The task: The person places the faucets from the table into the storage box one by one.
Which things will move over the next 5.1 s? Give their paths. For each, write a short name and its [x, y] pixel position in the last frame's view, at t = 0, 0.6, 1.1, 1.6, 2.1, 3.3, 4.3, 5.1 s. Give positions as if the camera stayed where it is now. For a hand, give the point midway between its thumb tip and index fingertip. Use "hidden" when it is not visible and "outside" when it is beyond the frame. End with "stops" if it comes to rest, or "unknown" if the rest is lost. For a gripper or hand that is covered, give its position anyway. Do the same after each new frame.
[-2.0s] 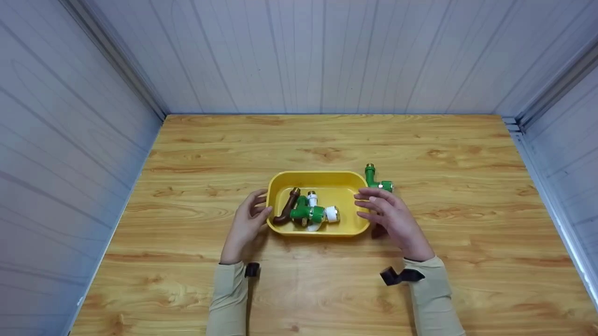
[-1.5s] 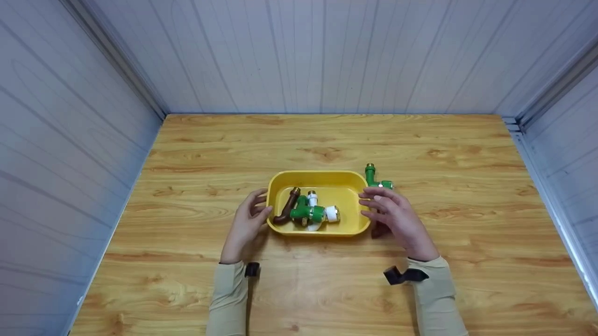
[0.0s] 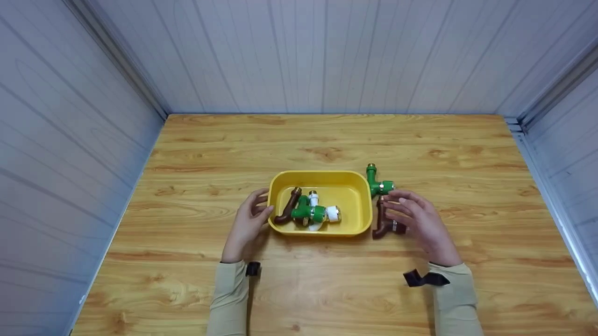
right hand: [392, 194] [403, 196] [410, 199] [411, 199] [410, 201] [407, 204] [406, 210] [400, 215]

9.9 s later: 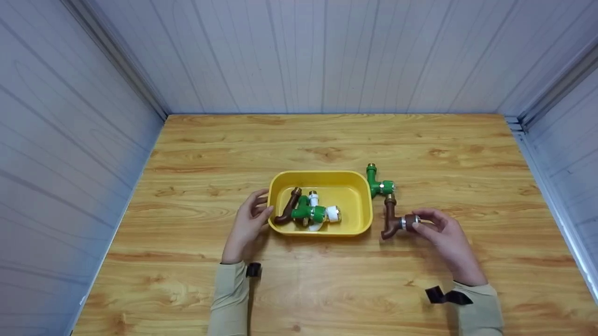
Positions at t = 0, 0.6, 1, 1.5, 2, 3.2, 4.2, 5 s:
brown faucet: [396, 222] [394, 220] [387, 215] [377, 215] [370, 213] [353, 211] [341, 211] [334, 212]
right hand: [410, 217] [409, 214] [402, 209] [391, 208] [384, 206] [366, 203] [351, 201] [343, 202]

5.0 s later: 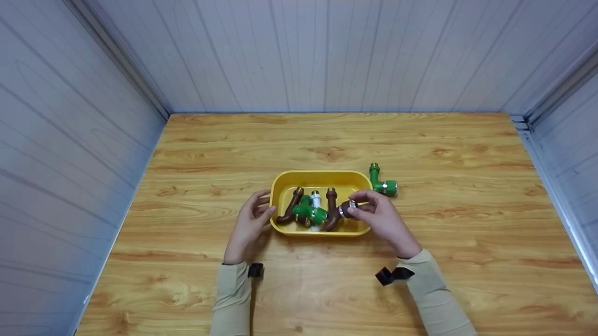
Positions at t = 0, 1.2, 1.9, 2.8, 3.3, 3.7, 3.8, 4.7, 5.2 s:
right hand: [346, 202] [348, 195] [352, 189] [356, 188] [361, 188] [364, 187] [364, 187] [366, 186] [370, 188]

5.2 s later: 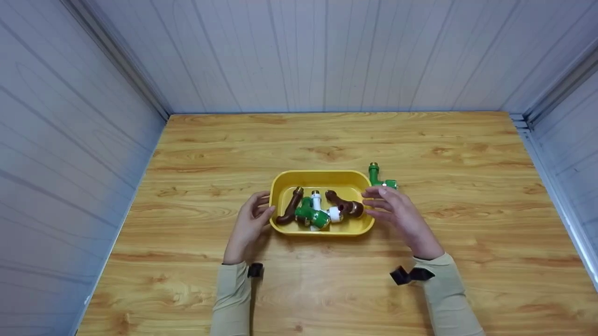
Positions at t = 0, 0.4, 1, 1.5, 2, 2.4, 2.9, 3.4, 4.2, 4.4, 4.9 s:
right hand: [369, 188] [377, 187] [387, 188] [395, 188] [401, 189] [406, 188] [409, 187] [409, 185] [408, 182] [407, 181] [403, 178]

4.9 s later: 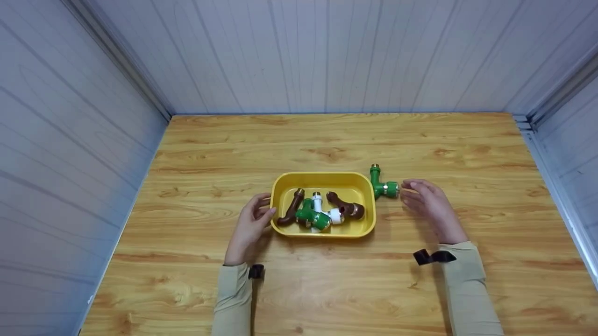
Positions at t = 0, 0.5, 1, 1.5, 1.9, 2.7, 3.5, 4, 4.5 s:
right hand: [405, 180] [403, 179] [403, 178] [403, 178] [402, 177] [398, 178] [394, 181] stops

